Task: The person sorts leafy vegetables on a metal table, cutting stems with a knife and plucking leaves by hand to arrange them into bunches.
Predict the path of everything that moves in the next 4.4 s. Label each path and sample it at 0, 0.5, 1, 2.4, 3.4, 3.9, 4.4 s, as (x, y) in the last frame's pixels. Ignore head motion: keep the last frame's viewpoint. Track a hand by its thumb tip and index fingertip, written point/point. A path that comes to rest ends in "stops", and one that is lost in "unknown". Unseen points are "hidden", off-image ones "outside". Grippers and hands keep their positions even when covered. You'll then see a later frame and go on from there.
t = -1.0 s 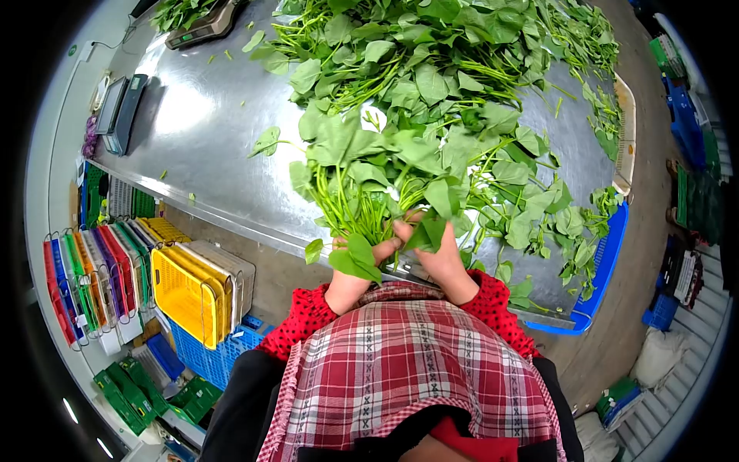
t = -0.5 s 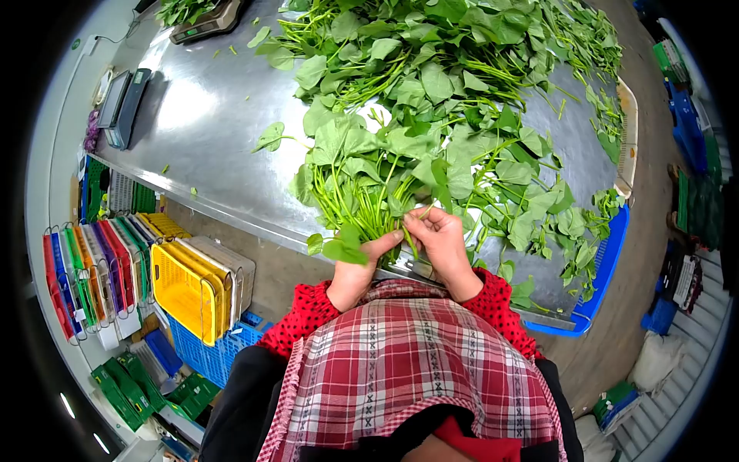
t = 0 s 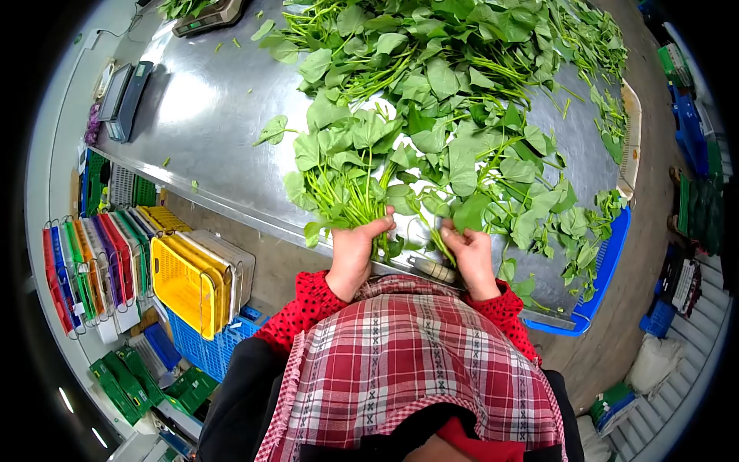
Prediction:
bunch of leafy green stems: (349, 185) (359, 181) (384, 210) (362, 170) (379, 170) (387, 170) (440, 184)
green leaf sprig: (469, 213) (433, 227) (483, 212) (440, 188) (451, 192) (442, 204) (472, 204)
left hand: (390, 219)/(384, 204) (390, 212)/(383, 198) (410, 245)/(406, 229) (402, 202)/(395, 190) (418, 216)/(411, 196) (402, 204)/(402, 192) (441, 237)/(446, 212)
right hand: (443, 227)/(442, 230) (424, 235)/(418, 230) (466, 207)/(460, 217) (433, 202)/(432, 207) (423, 204)/(424, 206) (420, 223)/(418, 216) (447, 228)/(435, 221)

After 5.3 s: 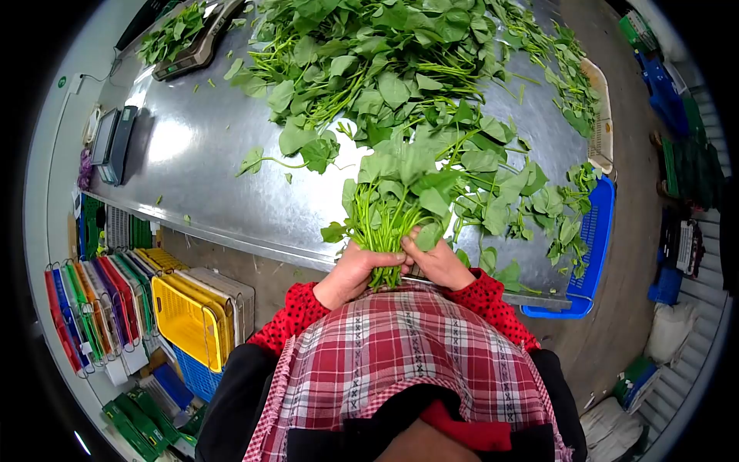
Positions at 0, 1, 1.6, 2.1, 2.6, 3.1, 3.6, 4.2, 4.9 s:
bunch of leafy green stems: (387, 206) (359, 176) (336, 167) (351, 167) (364, 156) (360, 170) (347, 166) (390, 189) (192, 137)
green leaf sprig: (428, 236) (401, 193) (415, 258) (405, 191) (413, 172) (421, 152) (403, 256) hidden hidden
left hand: (402, 255)/(406, 236) (391, 220)/(385, 198) (361, 191)/(370, 198) (358, 185)/(368, 182) (400, 210)/(398, 188) (388, 212)/(391, 200) (324, 176)/(360, 186) (396, 254)/(393, 229) (206, 164)/(194, 161)
right hand: (404, 237)/(406, 252) (394, 211)/(398, 200) (417, 270)/(406, 252) (386, 219)/(383, 208) (384, 183)/(387, 174) (379, 184)/(382, 173) (407, 278)/(399, 265) (366, 216)/(357, 193) (395, 259)/(399, 243)

